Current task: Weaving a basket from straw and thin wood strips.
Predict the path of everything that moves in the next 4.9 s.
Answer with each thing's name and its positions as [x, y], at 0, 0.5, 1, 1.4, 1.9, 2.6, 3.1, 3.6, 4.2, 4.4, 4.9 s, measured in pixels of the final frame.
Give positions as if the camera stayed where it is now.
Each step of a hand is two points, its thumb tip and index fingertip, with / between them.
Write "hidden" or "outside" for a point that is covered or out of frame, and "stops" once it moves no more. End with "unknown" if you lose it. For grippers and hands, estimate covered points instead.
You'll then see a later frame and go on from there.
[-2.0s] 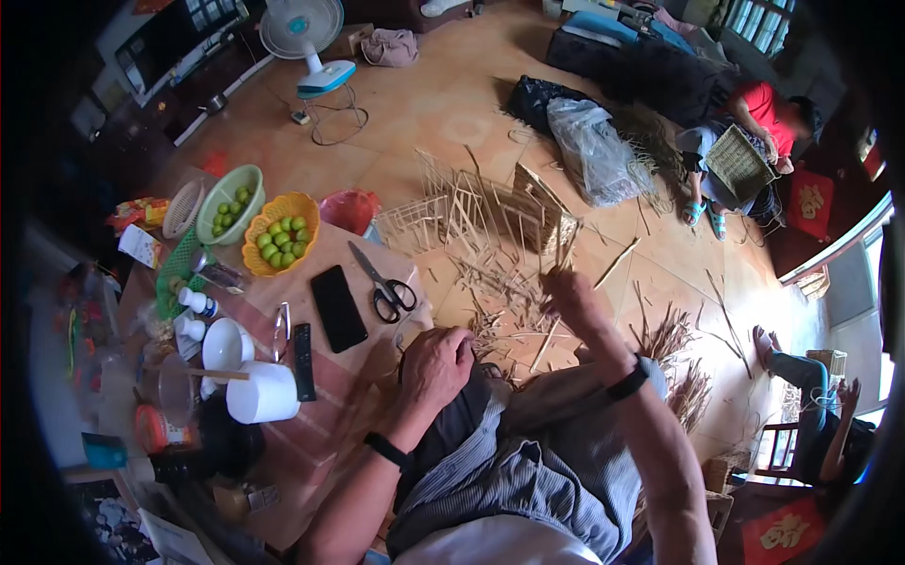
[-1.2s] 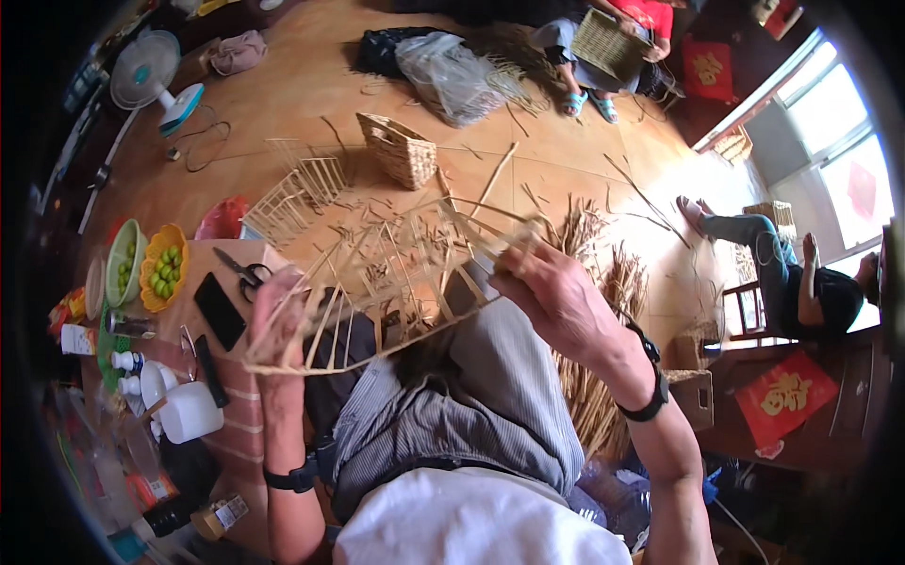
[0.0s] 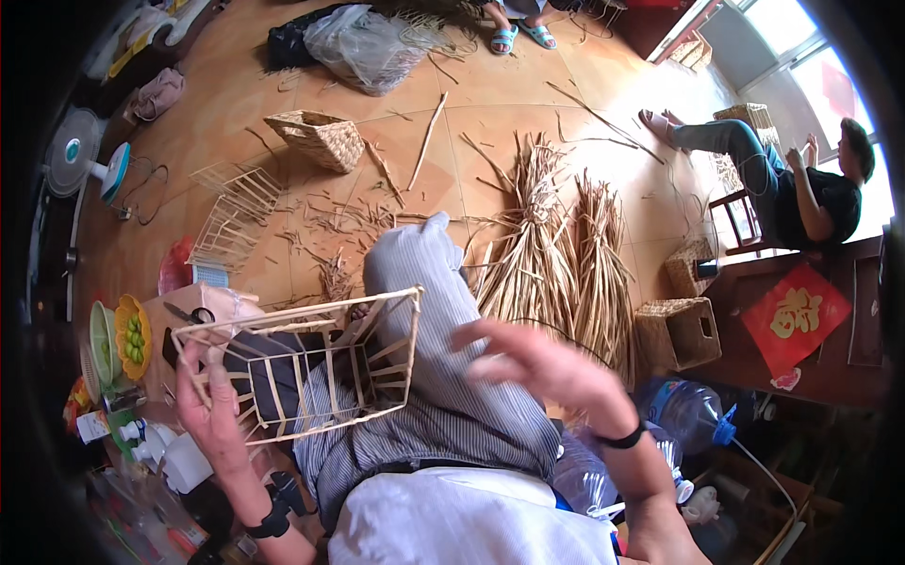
open stick basket frame: [308, 367] [287, 303] [273, 324] [309, 302] stops
long flat straw strip: hidden hidden hidden hidden hidden [533, 323] [422, 291] [461, 306] [431, 354] [429, 355] [405, 357]
left hand: [212, 363]/[195, 330] [213, 329]/[196, 303] [197, 348]/[180, 325] [542, 546]/[530, 503] [412, 535]/[410, 479] [408, 372]/[427, 370] [400, 326]/[419, 341] [443, 351]/[436, 373] [395, 436]/[398, 456] [388, 447]/[392, 465] [340, 436]/[326, 444]
right hand: [469, 376]/[454, 341] [661, 327]/[649, 315] [506, 356]/[510, 358] [501, 343]/[501, 349] [506, 380]/[513, 379] [535, 315]/[525, 319] [426, 338]/[410, 338] [500, 191]/[495, 227] [480, 206]/[481, 245] [478, 207]/[479, 244] [451, 294]/[452, 299]

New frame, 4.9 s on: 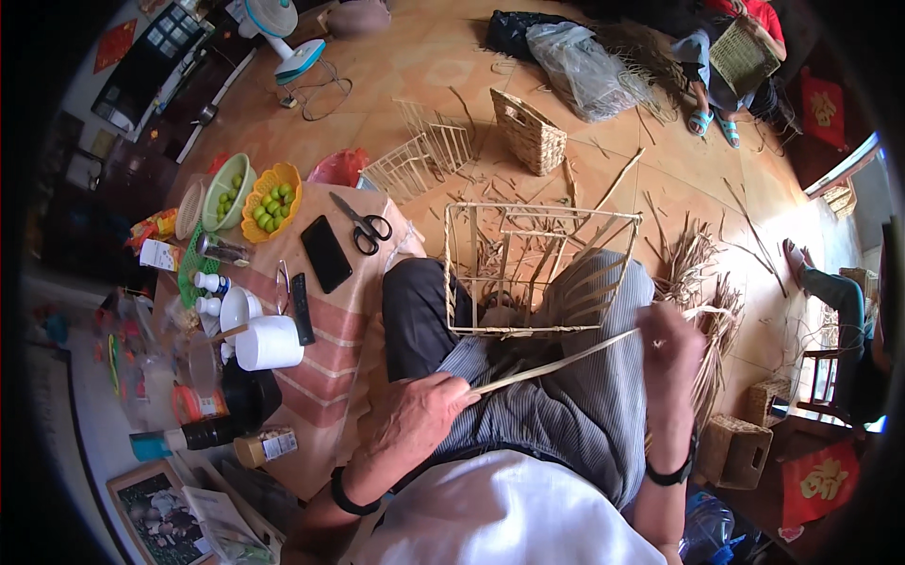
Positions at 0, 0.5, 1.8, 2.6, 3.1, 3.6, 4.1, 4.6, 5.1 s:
open stick basket frame: [533, 270] [533, 270] [540, 243] [532, 310] [528, 308] stops
long flat straw strip: [580, 356] [611, 345] [630, 369] [613, 376] [591, 373] [581, 381] [576, 376] [591, 368] [597, 328]
left hand: [472, 397]/[453, 398] [476, 387]/[463, 386] [496, 254]/[502, 253] [543, 305]/[552, 300] [547, 273]/[548, 275] [561, 298]/[543, 296] [578, 281]/[558, 282] [559, 335]/[582, 306] [573, 324]/[582, 302]
right hand: [636, 323]/[636, 327] [493, 399]/[485, 380] [561, 379]/[566, 363] [590, 353]/[569, 367] [558, 332]/[536, 356] [574, 317]/[547, 342] [576, 315]/[541, 335] [604, 323]/[576, 339] [602, 340]/[613, 325]

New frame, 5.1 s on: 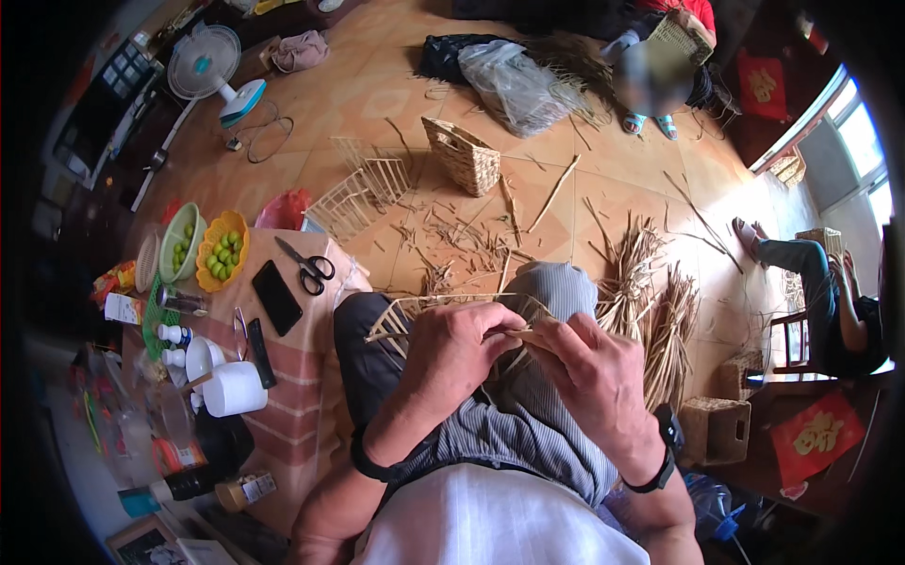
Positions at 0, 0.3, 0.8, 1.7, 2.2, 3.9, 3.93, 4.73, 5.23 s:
long flat straw strip: [534, 339] [523, 315] [511, 307] [511, 355] [521, 373] [537, 237] [538, 237] [597, 415] [596, 405]
left hand: [511, 338]/[517, 316] [511, 338]/[512, 281] [514, 339]/[515, 327] [507, 342]/[513, 317] [508, 337]/[508, 321] [505, 339]/[515, 311] [507, 338]/[516, 308] [519, 347]/[532, 325] [521, 340]/[512, 325]
right hand: [540, 350]/[548, 334] [531, 297]/[552, 292] [521, 308]/[527, 297] [500, 372]/[521, 368] [528, 373]/[515, 391] [505, 292]/[517, 298] [506, 290]/[517, 297] [525, 394]/[544, 373] [528, 362]/[549, 347]

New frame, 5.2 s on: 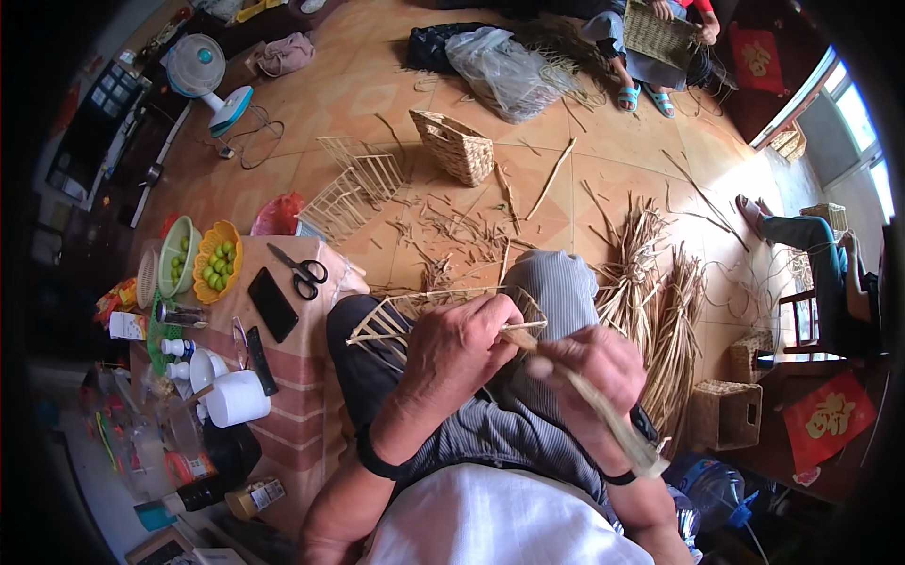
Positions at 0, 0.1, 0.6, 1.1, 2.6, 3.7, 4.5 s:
long flat straw strip: [597, 403] [622, 333] [501, 219] [503, 318] [502, 368] [503, 401] [574, 255]
left hand: [516, 336]/[506, 321] [515, 335]/[506, 314] [500, 328]/[502, 303] [497, 324]/[496, 304] [504, 335]/[514, 307] [495, 325]/[492, 314] [499, 331]/[490, 316]
right hand: [522, 360]/[542, 345] [534, 315]/[552, 305] [485, 268]/[506, 281] [537, 323]/[548, 317] [509, 363]/[487, 389] [502, 354]/[503, 334] [522, 285]/[520, 294]

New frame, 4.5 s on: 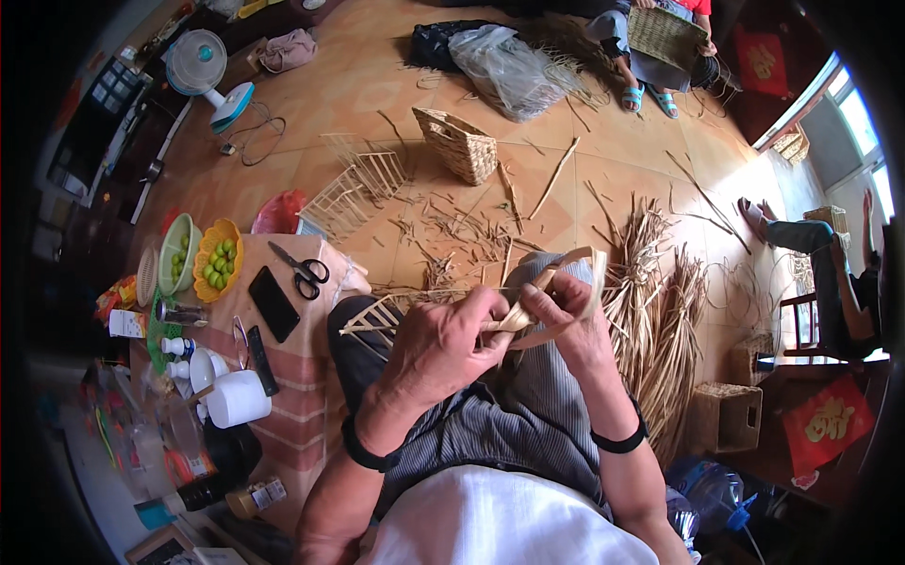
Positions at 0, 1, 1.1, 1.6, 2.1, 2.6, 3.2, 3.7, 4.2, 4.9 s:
long flat straw strip: [580, 257] [522, 315] [520, 315] [518, 335] [526, 341] [546, 338] [628, 358] [674, 331] [530, 245] [529, 346]
left hand: [503, 333]/[495, 318] [505, 316]/[507, 298] [508, 310]/[511, 286] [507, 320]/[515, 294] [512, 314]/[504, 300] [498, 289]/[500, 288] [501, 300]/[507, 284] [531, 318]/[518, 305] [523, 331]/[520, 309] [526, 331]/[517, 317]
right hand: [527, 287]/[524, 296] [578, 281]/[585, 269] [558, 318]/[570, 307] [508, 354]/[525, 341] [536, 348]/[525, 367] [569, 325]/[554, 347] [681, 387]/[656, 401] [599, 316]/[585, 283] [511, 287]/[518, 281] [516, 361]/[535, 353]

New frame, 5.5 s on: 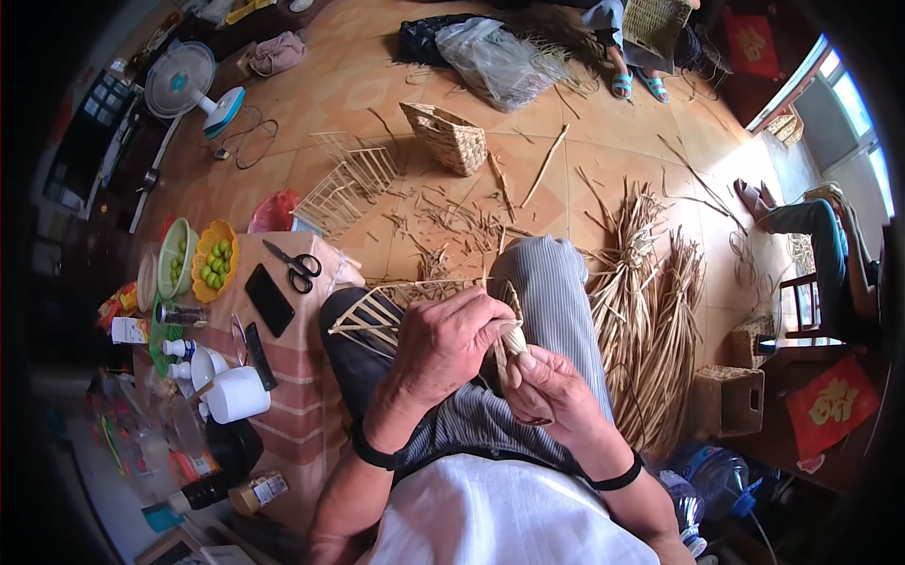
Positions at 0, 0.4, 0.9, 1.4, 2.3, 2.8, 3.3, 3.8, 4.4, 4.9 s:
open stick basket frame: [427, 322] [426, 325] [425, 322] [423, 321] [406, 324] [425, 340] [399, 330] [407, 332] [407, 333] [397, 336]
long flat straw strip: [512, 346] [557, 368] [660, 342] [600, 264] [515, 312] [523, 304] [403, 347] [402, 367] [488, 305] [460, 249]
left hand: [508, 321]/[501, 317] [509, 342]/[513, 318] [520, 327]/[509, 319] [510, 335]/[500, 312] [430, 324]/[417, 309] [382, 318]/[383, 301] [387, 332]/[382, 316] [384, 335]/[380, 329] [391, 347]/[384, 338] [388, 349]/[377, 333]
right hand: [526, 352]/[515, 380] [577, 357]/[561, 382] [582, 345]/[573, 332] [512, 297]/[510, 302] [458, 285]/[464, 299] [474, 271]/[452, 305] [411, 368]/[416, 342] [412, 375]/[427, 404] [557, 293]/[515, 331] [380, 311]/[400, 313]

